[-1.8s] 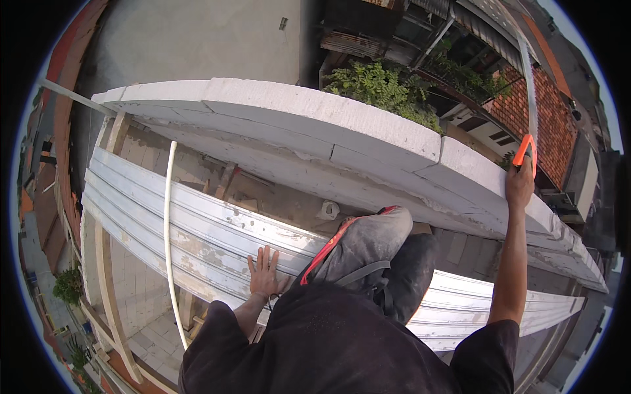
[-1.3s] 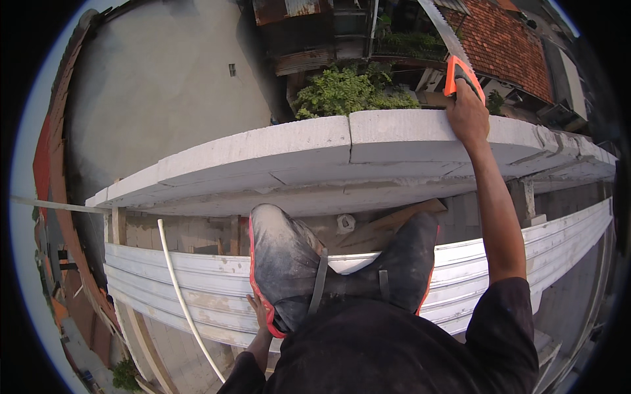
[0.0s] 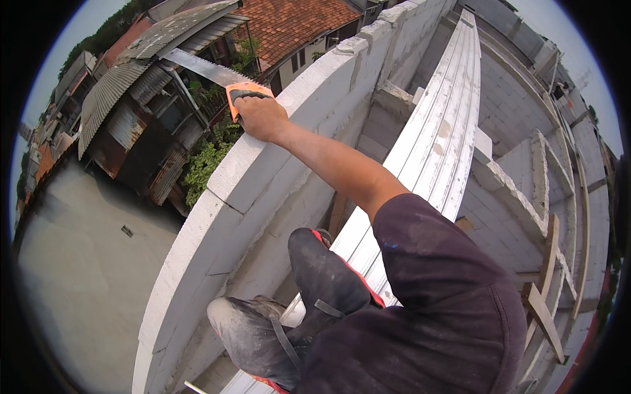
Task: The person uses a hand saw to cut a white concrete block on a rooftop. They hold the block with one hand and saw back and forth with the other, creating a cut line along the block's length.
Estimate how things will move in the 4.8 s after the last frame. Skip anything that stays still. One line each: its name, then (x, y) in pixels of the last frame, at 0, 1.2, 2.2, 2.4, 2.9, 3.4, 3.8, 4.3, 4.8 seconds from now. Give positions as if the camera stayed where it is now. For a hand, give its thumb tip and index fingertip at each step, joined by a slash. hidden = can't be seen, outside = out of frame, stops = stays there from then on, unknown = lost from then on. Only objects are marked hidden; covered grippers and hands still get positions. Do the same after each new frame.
hand saw with orange handle: (219, 76) (406, 228) (397, 222) (406, 236) (329, 238) (193, 334) (196, 335) (202, 340) (193, 348)
left hand: (276, 358)/(256, 354) (257, 352)/(242, 343) (252, 353)/(241, 345) (255, 358)/(245, 349) (158, 276)/(144, 267) (168, 232)/(166, 230) (177, 233)/(173, 230) (179, 231)/(176, 229) (175, 235)/(174, 234)
right hand: (240, 119)/(243, 111) (366, 276)/(380, 268) (360, 285)/(382, 263) (370, 283)/(391, 273) (337, 313)/(335, 305) (238, 364)/(246, 345) (231, 367)/(239, 345) (234, 373)/(245, 345) (231, 380)/(236, 345)

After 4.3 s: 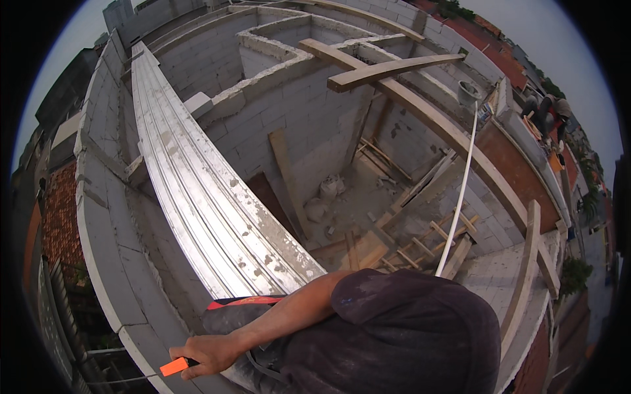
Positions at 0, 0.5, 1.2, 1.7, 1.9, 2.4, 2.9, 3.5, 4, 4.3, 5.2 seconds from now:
hand saw with orange handle: (146, 377) (150, 387) (147, 384) (155, 385) (154, 377) (158, 379) stops
left hand: (164, 384)/(168, 388) (169, 389)/(173, 391) outside (165, 393)/outside outside (168, 393)/outside outside outside stops
right hand: (186, 382)/(186, 364) (184, 385)/(184, 370) (185, 374)/(184, 363) (176, 369)/(172, 361) (184, 376)/(182, 364) (189, 379)/(180, 364) (189, 379)/(182, 364) (189, 377)/(183, 364) (188, 371)/(188, 359) (186, 374)/(184, 361) (193, 371)/(186, 359)

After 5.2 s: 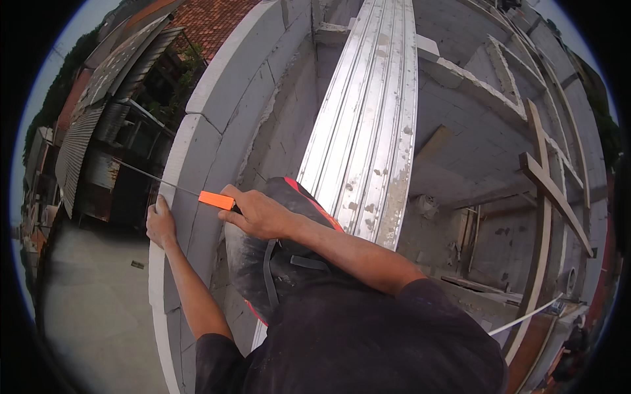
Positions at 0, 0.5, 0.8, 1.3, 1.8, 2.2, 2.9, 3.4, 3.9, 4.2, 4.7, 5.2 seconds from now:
hand saw with orange handle: (182, 189) (179, 197) (182, 200) (182, 201) (184, 195) (180, 202) (204, 217) (198, 209) (193, 213) (187, 211) (197, 216) (202, 217)
right hand: (222, 215)/(228, 199) (230, 207)/(223, 192) (232, 214)/(224, 197) (229, 224)/(225, 206) (223, 229)/(224, 212) (224, 230)/(219, 210) (262, 247)/(254, 224) (254, 240)/(244, 216) (243, 242)/(238, 221) (238, 245)/(235, 225) (253, 248)/(256, 234) (258, 251)/(256, 232)

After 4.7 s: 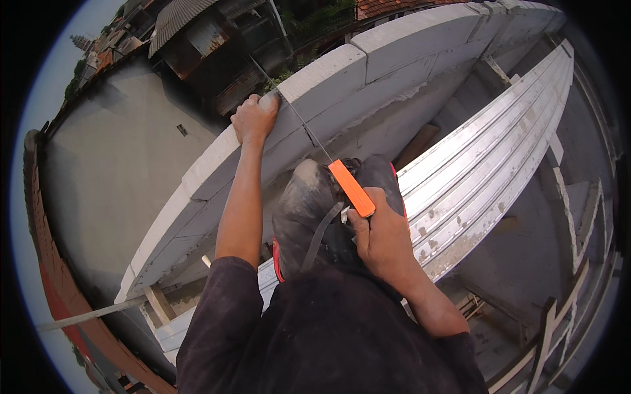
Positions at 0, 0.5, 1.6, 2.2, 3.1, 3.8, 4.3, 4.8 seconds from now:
hand saw with orange handle: (318, 143) (325, 148) (334, 165) (302, 119) (332, 157) (304, 110) stops
right hand: (351, 214)/(361, 203) (358, 222)/(368, 204) (369, 230)/(375, 218) (333, 165)/(344, 161) (363, 218)/(373, 212) (325, 156)/(341, 154) stops

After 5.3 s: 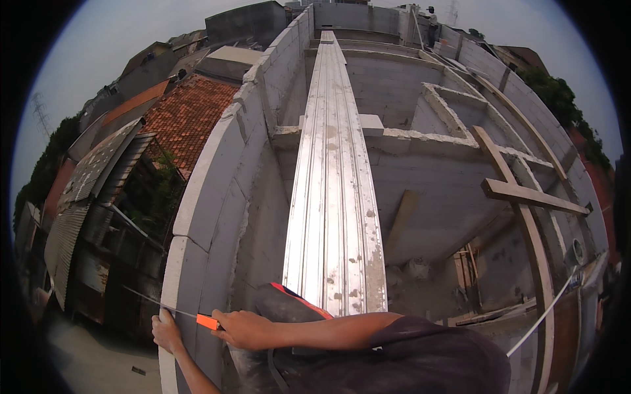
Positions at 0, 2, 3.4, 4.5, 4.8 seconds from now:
hand saw with orange handle: (184, 313) (191, 314) (183, 313) (188, 313) (204, 321)
right hand: (215, 333)/(223, 323) (220, 336)/(224, 323) (209, 332)/(216, 321) (216, 333)/(222, 322) (242, 339)/(246, 327)

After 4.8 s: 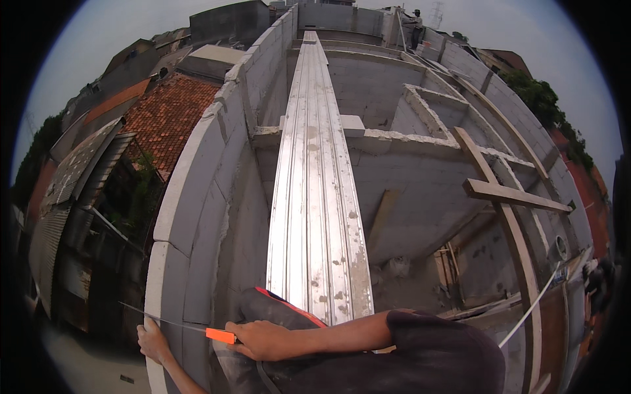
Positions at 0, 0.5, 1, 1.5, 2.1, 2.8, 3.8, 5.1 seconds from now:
hand saw with orange handle: (190, 328) (191, 327) (194, 328) (188, 328) (166, 320) (191, 330) (196, 332) (184, 328)
right hand: (231, 346)/(234, 333) (228, 346)/(236, 335) (233, 347)/(238, 336) (222, 347)/(227, 333) (193, 335)/(200, 323) (235, 343)/(238, 332) (243, 343)/(244, 334) (226, 336)/(228, 330)

